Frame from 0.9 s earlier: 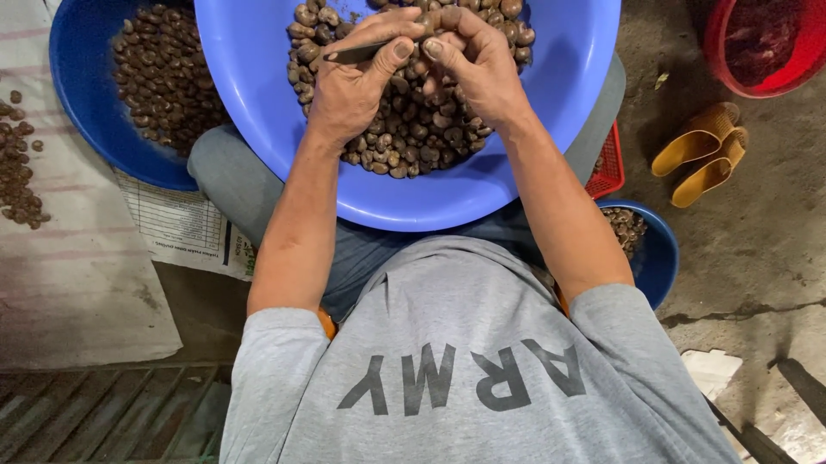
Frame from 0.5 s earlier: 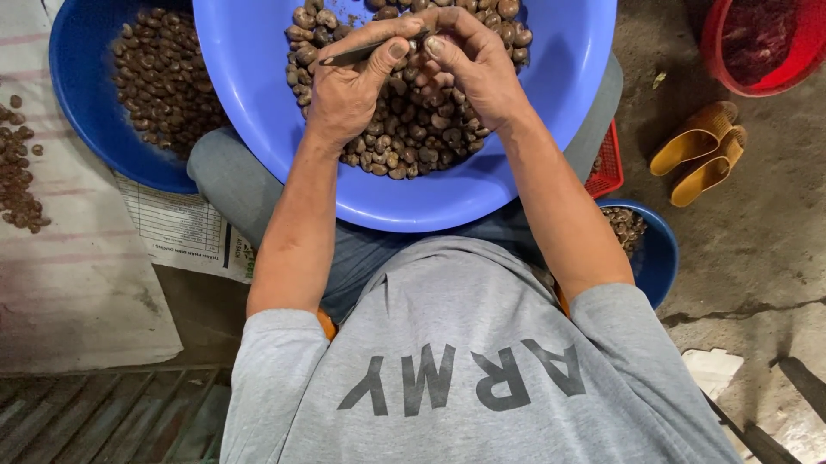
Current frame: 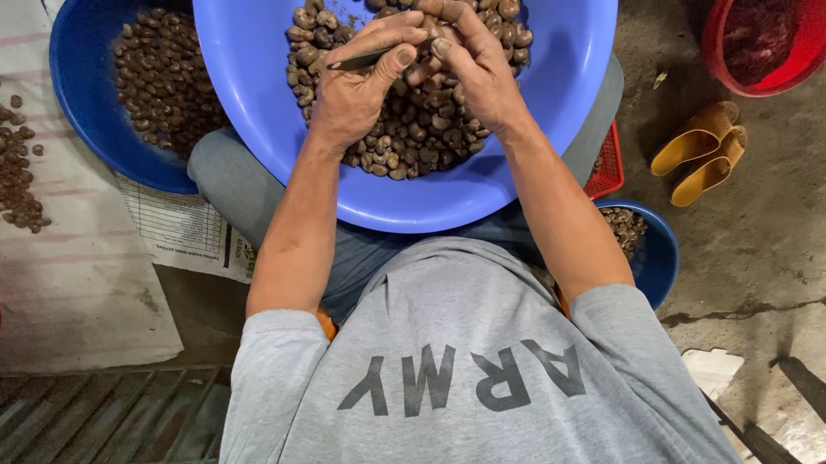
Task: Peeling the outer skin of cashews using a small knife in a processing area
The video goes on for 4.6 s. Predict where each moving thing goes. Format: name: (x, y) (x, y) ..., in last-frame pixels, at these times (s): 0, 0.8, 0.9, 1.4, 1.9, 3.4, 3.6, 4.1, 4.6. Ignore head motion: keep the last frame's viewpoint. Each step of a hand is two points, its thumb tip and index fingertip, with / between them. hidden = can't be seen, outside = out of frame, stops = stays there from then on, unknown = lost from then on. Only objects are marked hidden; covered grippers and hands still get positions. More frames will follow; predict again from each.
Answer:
small dark knife: (364, 59) (336, 38) (327, 41) hidden hidden (367, 58) (367, 59) (360, 52) (361, 55)
left hand: (412, 57)/(422, 39) (373, 24)/(384, 17) (366, 25)/(383, 39) (351, 38)/(368, 61) (368, 27)/(376, 60) (408, 54)/(417, 37) (411, 56)/(419, 40) (403, 47)/(411, 26) (404, 50)/(414, 31)
right hand: (437, 41)/(421, 6) (524, 25)/outside (607, 40)/(646, 5) (625, 198)/(641, 195) (630, 76)/(653, 49) (436, 55)/(421, 24) (445, 52)/(429, 30) (437, 49)/(422, 39) (439, 46)/(426, 30)

